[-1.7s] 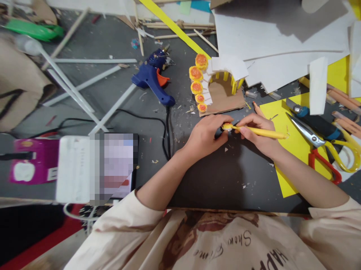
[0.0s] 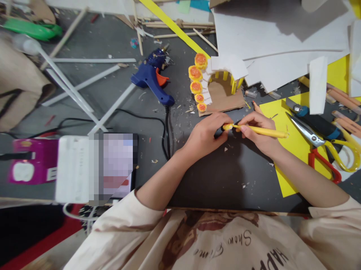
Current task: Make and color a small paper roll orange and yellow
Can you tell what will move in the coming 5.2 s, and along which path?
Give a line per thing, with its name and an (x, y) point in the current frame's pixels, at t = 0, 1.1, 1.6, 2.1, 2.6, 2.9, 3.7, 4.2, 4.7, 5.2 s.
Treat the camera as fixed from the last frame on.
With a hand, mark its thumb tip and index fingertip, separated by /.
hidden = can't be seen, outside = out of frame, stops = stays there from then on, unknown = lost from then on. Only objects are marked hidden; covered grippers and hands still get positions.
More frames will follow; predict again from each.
yellow marker pen: (259, 130) (262, 131) (259, 132) (270, 126) (256, 137) (263, 136) (250, 140) (258, 132) (254, 130) (255, 130)
left hand: (224, 130)/(233, 127) (224, 131)/(232, 128) (223, 132)/(232, 128) (222, 129)/(232, 118) (226, 130)/(232, 116) (223, 125)/(226, 103) (222, 128)/(225, 98) (229, 131)/(227, 100) (226, 131)/(232, 103) (228, 131)/(232, 101)
right hand: (237, 127)/(239, 130) (239, 125)/(241, 129) (237, 126)/(239, 130) (252, 115)/(244, 115) (233, 130)/(231, 123) (241, 125)/(241, 116) (235, 128)/(230, 126) (239, 123)/(236, 119) (233, 126)/(232, 128) (234, 125)/(233, 128)

